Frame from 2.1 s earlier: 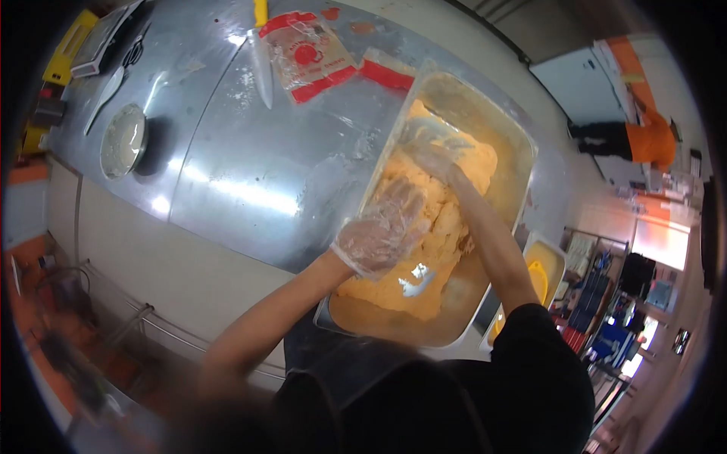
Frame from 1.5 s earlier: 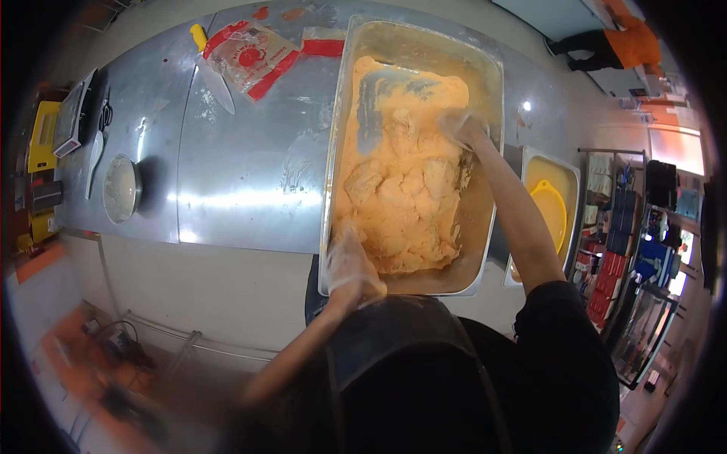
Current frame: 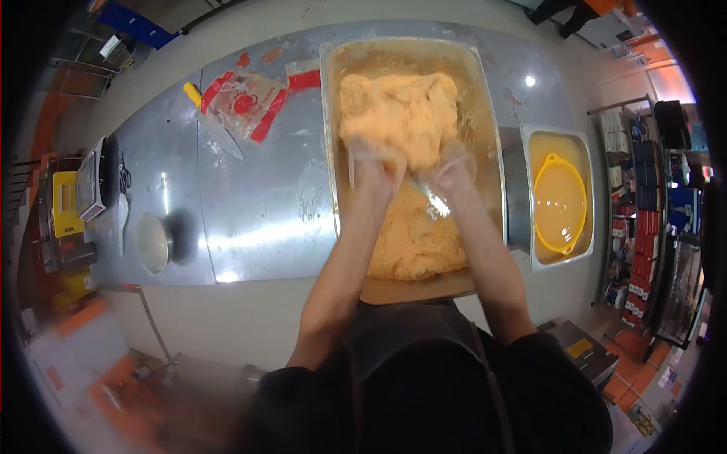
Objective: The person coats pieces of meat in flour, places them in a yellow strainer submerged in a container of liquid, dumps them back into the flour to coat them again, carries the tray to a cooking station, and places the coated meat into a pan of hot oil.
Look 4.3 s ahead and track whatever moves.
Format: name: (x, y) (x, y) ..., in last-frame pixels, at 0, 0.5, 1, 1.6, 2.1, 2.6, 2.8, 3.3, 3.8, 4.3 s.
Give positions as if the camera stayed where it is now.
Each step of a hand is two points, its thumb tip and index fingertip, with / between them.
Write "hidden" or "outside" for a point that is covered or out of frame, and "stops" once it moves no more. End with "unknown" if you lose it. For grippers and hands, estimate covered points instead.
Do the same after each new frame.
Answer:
flour-coated meat pieces: (403, 136) (401, 139) (397, 119) (404, 146) (413, 195) (409, 208) (410, 209) (407, 205) (401, 157) (398, 133)
left hand: (358, 124)/(379, 116) (413, 241)/(418, 241) (376, 190)/(380, 170) (375, 199)/(375, 180) (376, 190)/(366, 163) (387, 282)/(373, 252) (372, 266)/(371, 254) (350, 191)/(372, 185) (375, 190)/(389, 192) (401, 243)/(406, 241)
right hand: (437, 131)/(422, 123) (437, 227)/(430, 232) (458, 104)/(457, 93) (419, 117)/(423, 102) (368, 149)/(372, 149) (424, 136)/(413, 129) (443, 138)/(438, 134) (437, 175)/(416, 180) (430, 173)/(412, 168) (443, 218)/(432, 222)

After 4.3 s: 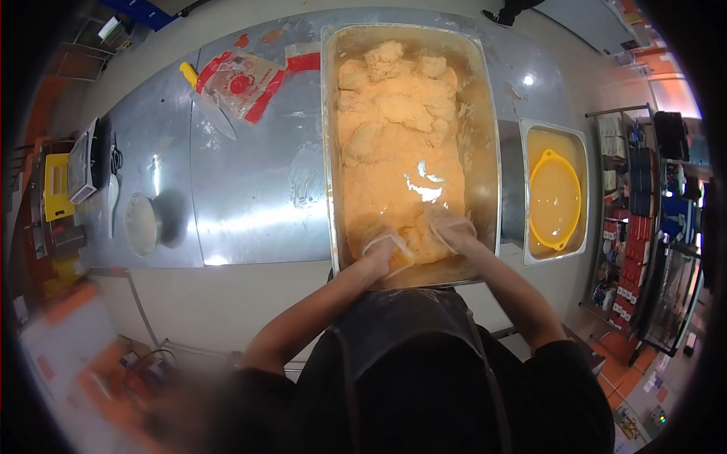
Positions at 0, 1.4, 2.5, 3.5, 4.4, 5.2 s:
flour-coated meat pieces: (395, 119) (395, 92) (416, 171) (403, 145) (398, 115) (380, 122)
left hand: (393, 230)/(399, 228) (375, 189)/(382, 170) (376, 218)/(362, 189) (360, 173)/(371, 166) (395, 213)/(393, 206) (371, 173)/(374, 152)
right hand: (437, 206)/(426, 210) (418, 70)/(426, 73) (430, 103)/(431, 102) (447, 165)/(425, 163) (420, 203)/(406, 209) (399, 113)/(400, 117)

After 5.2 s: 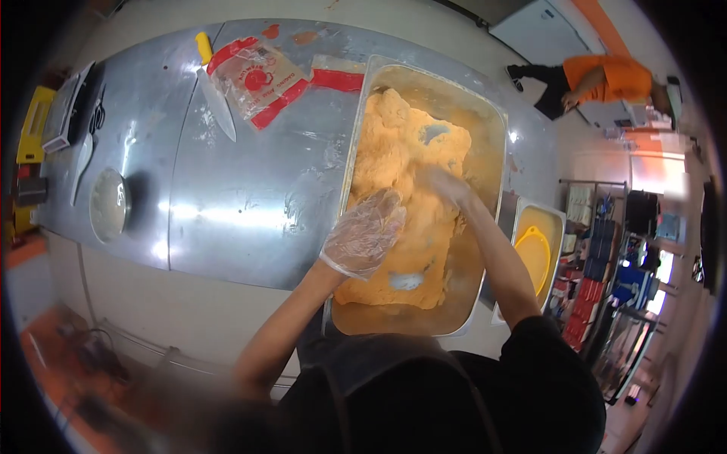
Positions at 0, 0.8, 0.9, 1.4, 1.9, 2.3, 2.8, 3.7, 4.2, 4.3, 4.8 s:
flour-coated meat pieces: (395, 170) (418, 252) (411, 240) (401, 258) (406, 221) (419, 222) (413, 199) (413, 190) (388, 166) (378, 173) (375, 229)
left hand: (391, 232)/(400, 213) (383, 250)/(388, 218) (372, 294)/(366, 264) (366, 237)/(380, 239) (374, 266)/(382, 267) (384, 217)/(400, 214) (379, 182)/(395, 179) (398, 226)/(403, 205) (404, 235)/(397, 205) (400, 226)/(390, 197) (447, 239)/(440, 210)
right hand: (419, 169)/(414, 170) (414, 197)/(413, 190) (445, 169)/(444, 165) (430, 229)/(417, 229) (442, 252)/(437, 247) (467, 220)/(456, 215) (405, 230)/(402, 227) (426, 131)/(427, 133) (402, 111)/(399, 113) (380, 112)/(379, 113) (400, 160)/(399, 158)

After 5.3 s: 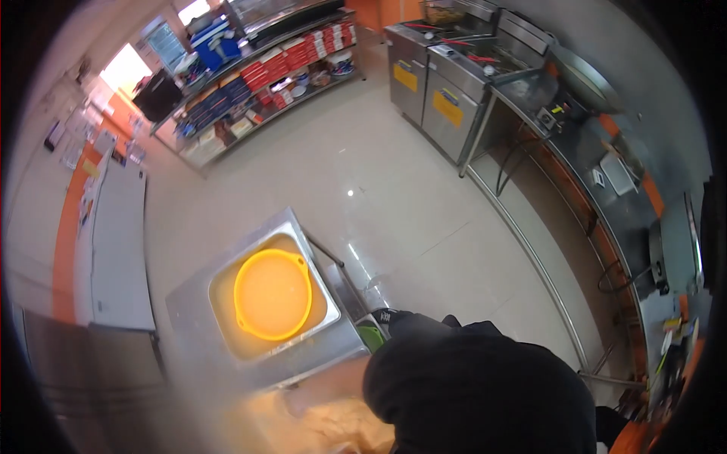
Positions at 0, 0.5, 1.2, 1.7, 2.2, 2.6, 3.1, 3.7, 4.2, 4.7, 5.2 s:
flour-coated meat pieces: (341, 426) (366, 418) (503, 398) stops
left hand: (311, 394)/(296, 392) (325, 369)/(307, 364) (429, 336)/(401, 332) (566, 265)/(545, 263) (553, 128)/(546, 134) (542, 117)/(541, 123) (539, 123)/(538, 125) (538, 120)/(534, 122) (542, 115)/(539, 117) (549, 119)/(543, 124) (576, 210)/(572, 212)
right hand: (274, 424)/(274, 418) (281, 411)/(279, 404) (380, 383)/(370, 368) (578, 226)/(566, 216) (636, 266)/(630, 264) (595, 342)/(586, 342) (595, 338)/(584, 339) (584, 331)/(577, 328) (587, 322)/(577, 321) (603, 305)/(594, 308) (605, 252)/(601, 254)

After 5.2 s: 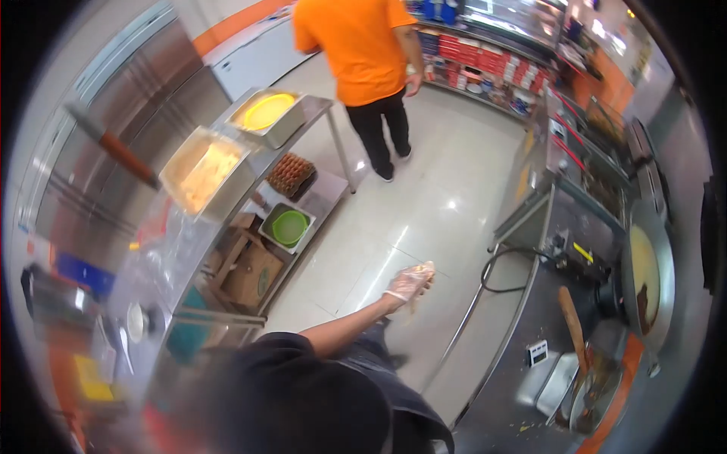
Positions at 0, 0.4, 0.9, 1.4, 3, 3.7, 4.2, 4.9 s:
flour-coated meat pieces: (207, 178) (207, 178) (207, 178) (206, 172) (188, 168) (196, 171) (204, 176) (214, 175)
left hand: (431, 272)/(433, 276) (286, 247)/(295, 249) (191, 196)/(197, 198) (193, 194)/(202, 193) (181, 185)/(190, 184) (187, 179)/(186, 176) (178, 178)/(176, 171) (179, 174)/(174, 173)
right hand: (444, 400)/(444, 400) (361, 280)/(376, 269) (187, 174)/(192, 152) (241, 173)/(242, 171) (203, 158)/(207, 152) (197, 146)/(197, 143) (199, 160)/(202, 158) (195, 175)/(197, 178)

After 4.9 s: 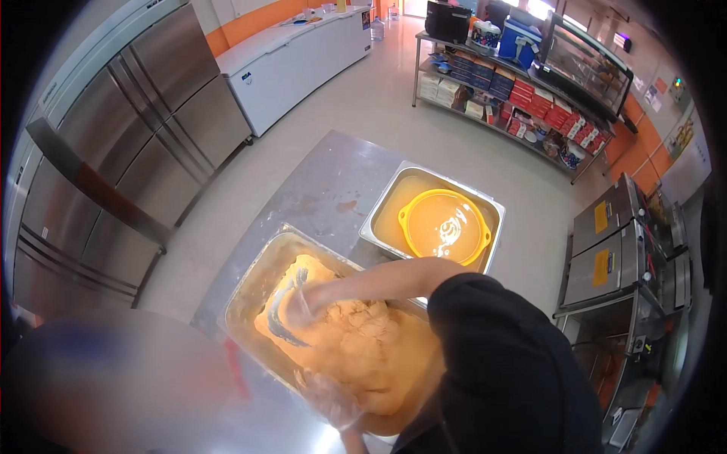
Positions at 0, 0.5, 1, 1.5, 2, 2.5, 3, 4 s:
flour-coated meat pieces: (358, 335) (358, 355) (374, 341) (334, 318) (339, 318) (342, 323) (342, 321) (320, 313)
left hand: (333, 383)/(309, 374) (334, 372)/(340, 359) (318, 385)/(326, 373) (312, 368)/(313, 365) (295, 360)/(304, 350) (338, 369)/(347, 364) (355, 367)/(361, 361) (289, 343)/(282, 334)
right hand: (302, 324)/(306, 326) (355, 321)/(355, 318) (348, 307)/(347, 319) (326, 319)/(331, 313) (340, 323)/(345, 317) (353, 345)/(351, 350) (362, 341)/(358, 350) (373, 369)/(362, 362)

